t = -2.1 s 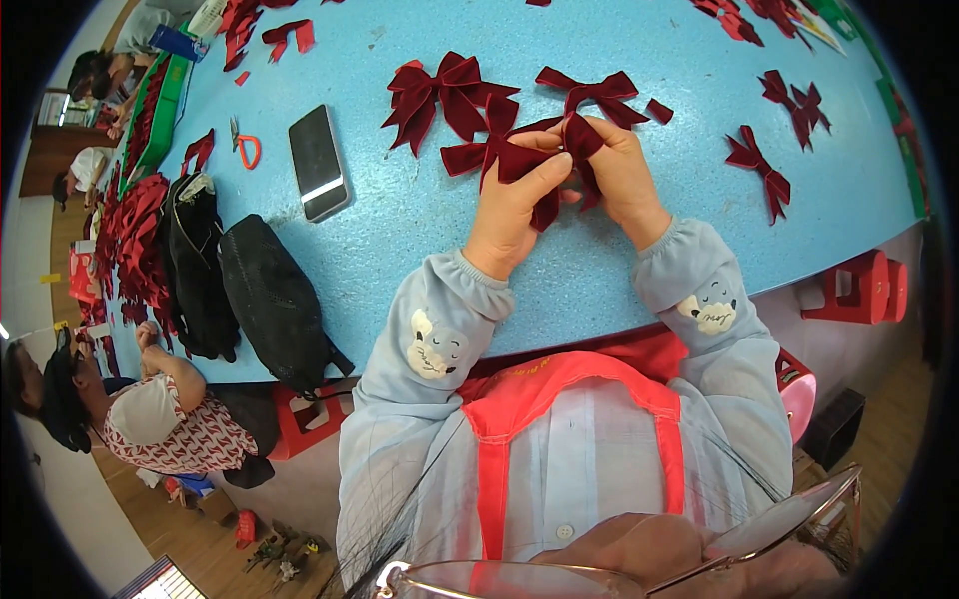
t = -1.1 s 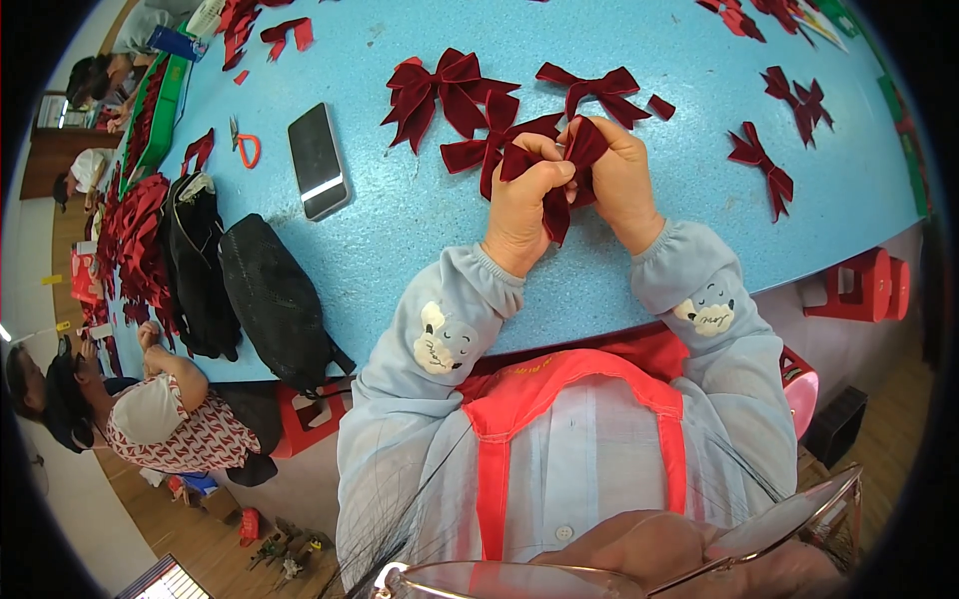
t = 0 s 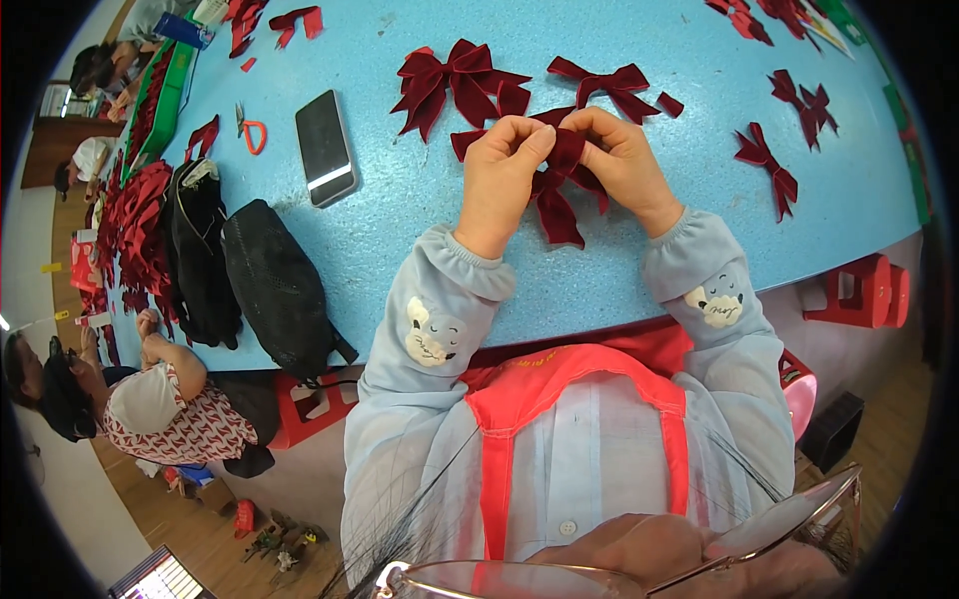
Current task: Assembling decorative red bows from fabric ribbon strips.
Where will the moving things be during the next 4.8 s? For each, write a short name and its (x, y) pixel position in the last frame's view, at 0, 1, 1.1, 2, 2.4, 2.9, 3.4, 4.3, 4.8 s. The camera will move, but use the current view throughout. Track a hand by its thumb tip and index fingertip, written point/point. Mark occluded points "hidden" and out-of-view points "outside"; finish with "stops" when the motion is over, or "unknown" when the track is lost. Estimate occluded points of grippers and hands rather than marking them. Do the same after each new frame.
dark red velvet bow: (560, 165) (566, 115) (562, 118) (601, 110) (574, 113) (552, 154) (503, 127) stops
dark red velvet bow: (602, 84) (602, 84) (602, 84) (602, 84) (602, 84) (602, 84) (602, 84) (601, 83) (632, 106)
left hand: (550, 132)/(553, 133) (553, 131)/(564, 139) (550, 133)/(558, 134) (584, 205)/(577, 220) (532, 121)/(512, 109) (551, 169)/(549, 161) (458, 166)/(451, 149) (589, 100)/(588, 86) (634, 121)/(626, 106)
right hand: (569, 141)/(563, 130) (613, 94)/(603, 88) (598, 104)/(585, 93) (609, 91)/(599, 92) (606, 99)/(595, 100) (571, 137)/(556, 129) (576, 119)/(574, 91) (801, 189)/(803, 182) (776, 178)/(782, 171)

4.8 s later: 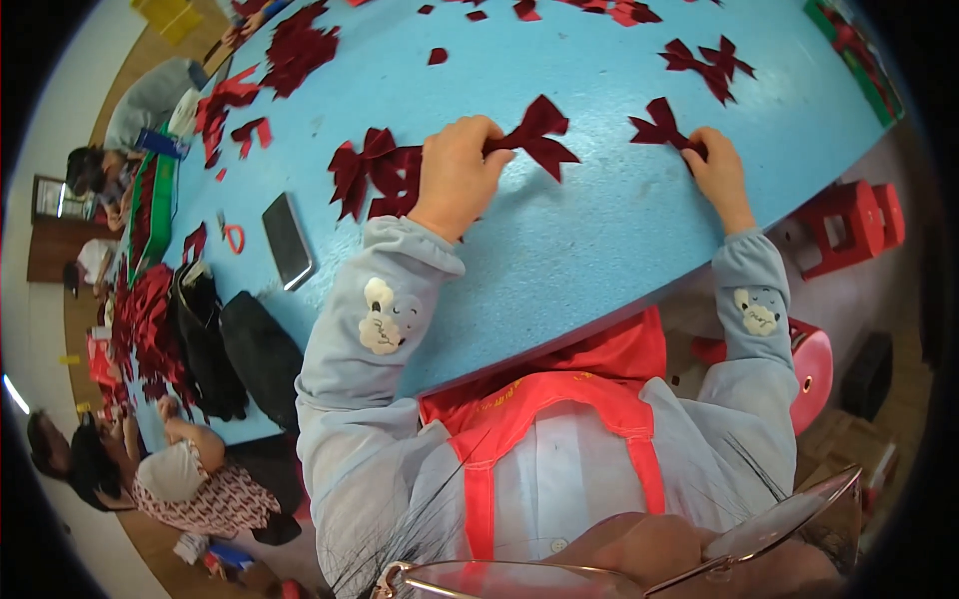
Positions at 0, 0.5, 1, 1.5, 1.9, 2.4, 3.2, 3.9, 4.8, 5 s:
dark red velvet bow: (512, 141) (425, 232) (439, 231) (432, 208) (433, 206) (399, 191) (377, 192) stops
dark red velvet bow: (679, 141) (653, 142) (636, 146) (636, 146) (636, 146) (636, 146) (698, 66) (704, 50) (640, 157) (638, 156)
pair of dark red bows: (710, 66) (710, 66) (710, 66) (710, 66) (710, 66) (710, 66) (710, 66) (717, 47) (679, 130) (684, 135)
left hand: (513, 154)/(501, 144) (405, 246)/(393, 232) (403, 251)/(403, 237) (403, 217)/(394, 198) (418, 218)/(413, 202) (402, 209)/(390, 180) (520, 287)/(528, 274) (512, 289)/(521, 277) (626, 146)/(628, 144) (618, 142)/(626, 142)
right hand: (692, 149)/(698, 139) (672, 142)/(674, 129) (472, 199)/(460, 188) (459, 186)/(440, 168) (485, 183)/(469, 163) (505, 168)/(495, 151) (719, 84)/(713, 68) (718, 63)/(717, 50) (674, 151)/(655, 149) (672, 153)/(657, 147)

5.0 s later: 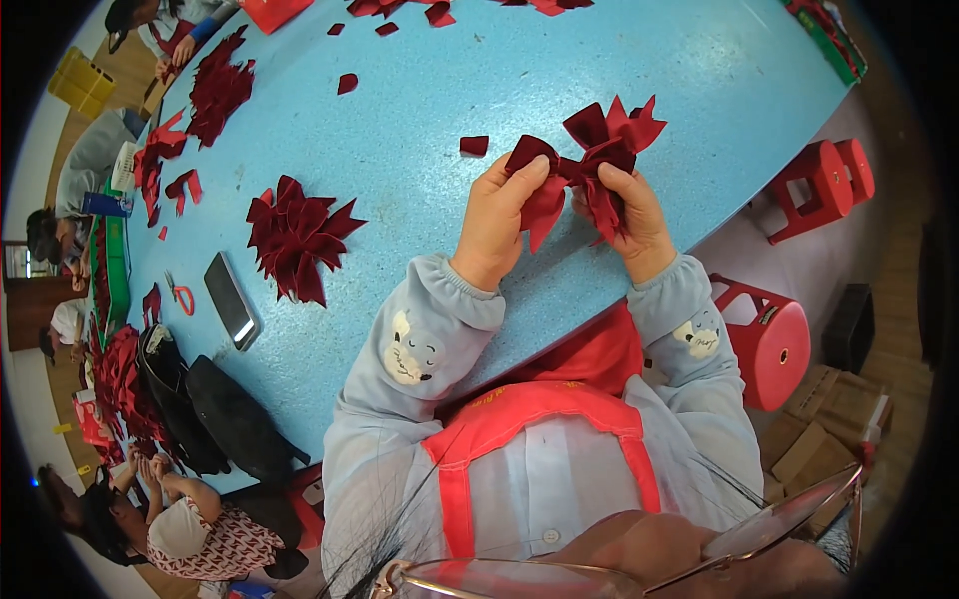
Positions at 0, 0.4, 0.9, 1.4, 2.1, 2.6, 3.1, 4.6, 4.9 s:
dark red velvet bow: (569, 172) (600, 151) (619, 131) (541, 165) (543, 139) stops
pair of dark red bows: (623, 138) (660, 136) (626, 90) (545, 110) (551, 99) (554, 91) stops
long red velvet ribbon strip: hidden hidden hidden hidden (449, 12) outside (371, 459) (390, 421) (372, 412)
left hand: (542, 164)/(553, 160) (519, 158)/(525, 146) (513, 223)/(515, 213) (541, 260)/(547, 244) (571, 269)/(576, 250) (543, 264)/(542, 251) (411, 429)/(424, 381) (352, 436)/(364, 414) (323, 425)/(328, 403)
right hand: (608, 164)/(591, 157) (635, 156)/(627, 140) (671, 147)/(674, 112) (554, 141)/(549, 107) (443, 10)/(452, 2) outside unknown

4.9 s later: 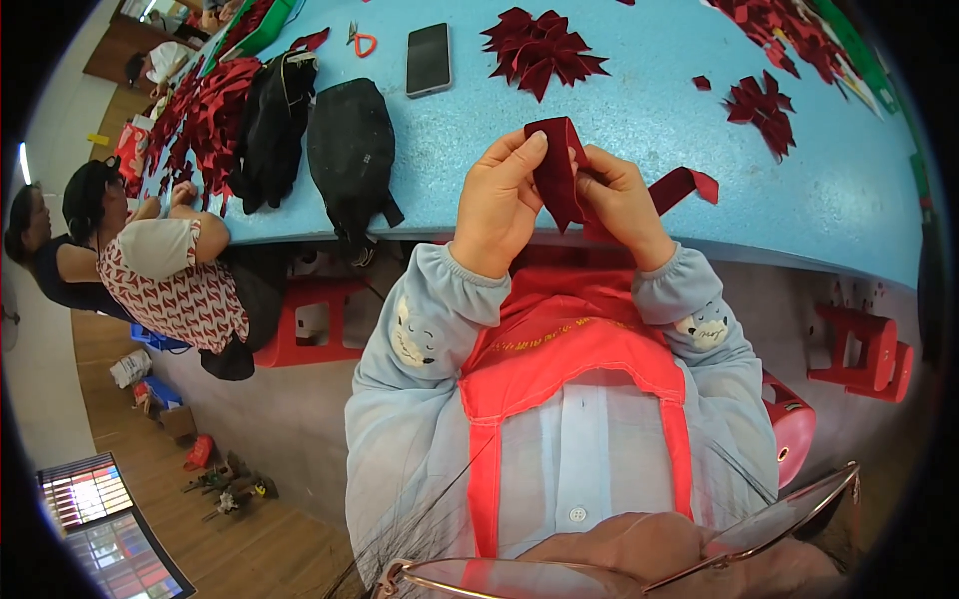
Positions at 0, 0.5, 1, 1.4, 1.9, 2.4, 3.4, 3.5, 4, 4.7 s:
long red velvet ribbon strip: (563, 172) (562, 166) (551, 156) (557, 160) (554, 177) (535, 171) (543, 185) stops
left hand: (537, 135)/(549, 128) (528, 123)/(542, 126) (526, 127)/(539, 124) (525, 128)/(540, 129) (541, 157)/(562, 163) (503, 133)/(529, 136) (502, 168)/(520, 161) (504, 170)/(523, 165) (530, 191)/(548, 186) (535, 200)/(543, 187)
right hand: (573, 177)/(561, 167) (570, 178)/(548, 173) (555, 164)/(541, 167) (560, 166)/(547, 176) (558, 177)/(546, 185) (548, 192)/(539, 193) (561, 179)/(545, 166) (562, 177)/(545, 166) (565, 171)/(548, 155) (561, 166)/(549, 152)

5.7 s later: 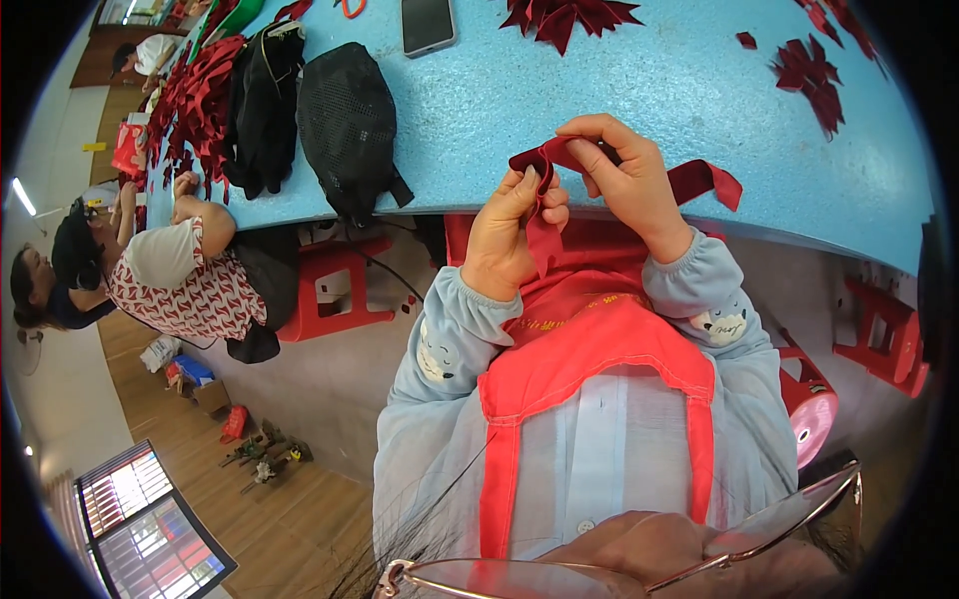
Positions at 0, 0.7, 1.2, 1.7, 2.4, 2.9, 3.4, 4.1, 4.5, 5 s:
long red velvet ribbon strip: (554, 156) (554, 163) (535, 180) (539, 187) (571, 192) (577, 197) (584, 203) (589, 207) (586, 202) (584, 210)
left hand: (525, 168)/(539, 161) (523, 176)/(537, 167) (513, 179)/(529, 168) (516, 196)/(526, 192) (567, 212)/(547, 200) (578, 212)/(558, 202) (587, 217)/(569, 207) (588, 222)/(570, 211) (580, 214)/(558, 204) (574, 217)/(549, 212)
right hand: (579, 149)/(567, 138) (571, 162)/(562, 146) (571, 180)/(551, 161) (570, 187)/(551, 165) (581, 189)/(564, 168) (595, 191)/(589, 172) (601, 195)/(590, 176) (606, 211)/(584, 187) (614, 207)/(583, 184) (617, 216)/(596, 182)

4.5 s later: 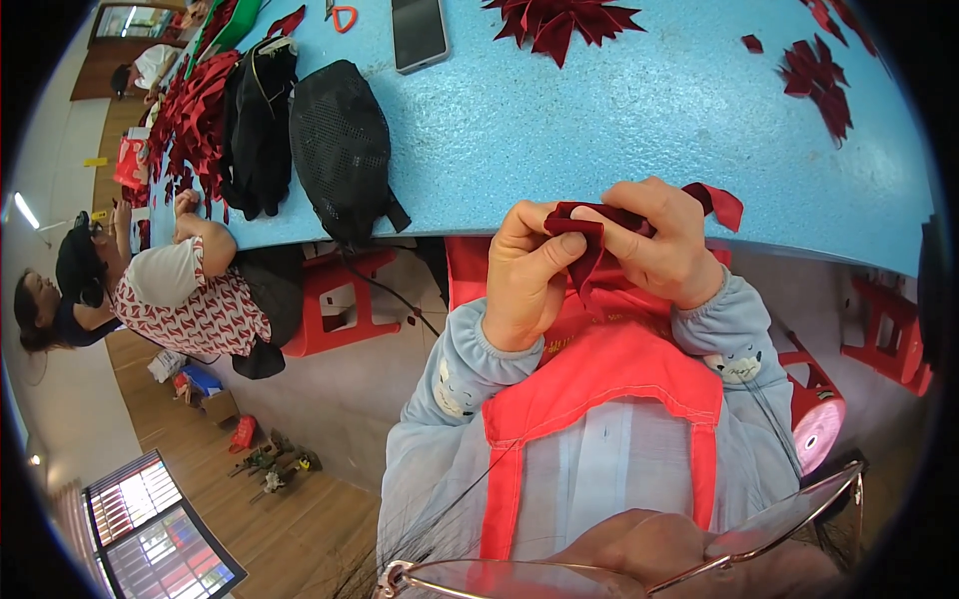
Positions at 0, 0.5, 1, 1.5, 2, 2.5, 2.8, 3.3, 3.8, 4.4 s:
long red velvet ribbon strip: (587, 231) (585, 240) (573, 230) (562, 216) (574, 221) (584, 246) (589, 240) (572, 231) (585, 197) (580, 135)
left hand: (581, 243)/(558, 233) (575, 246)/(548, 242) (559, 228)/(537, 229) (557, 214)/(540, 197) (570, 228)/(566, 197) (579, 256)/(582, 238) (580, 256)/(583, 239) (559, 239)/(570, 238) (572, 194)/(584, 193) (557, 125)/(578, 120)
right hand: (617, 233)/(583, 214) (620, 245)/(597, 211) (602, 228)/(591, 214) (588, 213)/(586, 217) (594, 220)/(598, 215) (614, 243)/(604, 237) (614, 217)/(600, 210) (616, 195)/(608, 187) (614, 220)/(599, 201) (607, 220)/(582, 185)

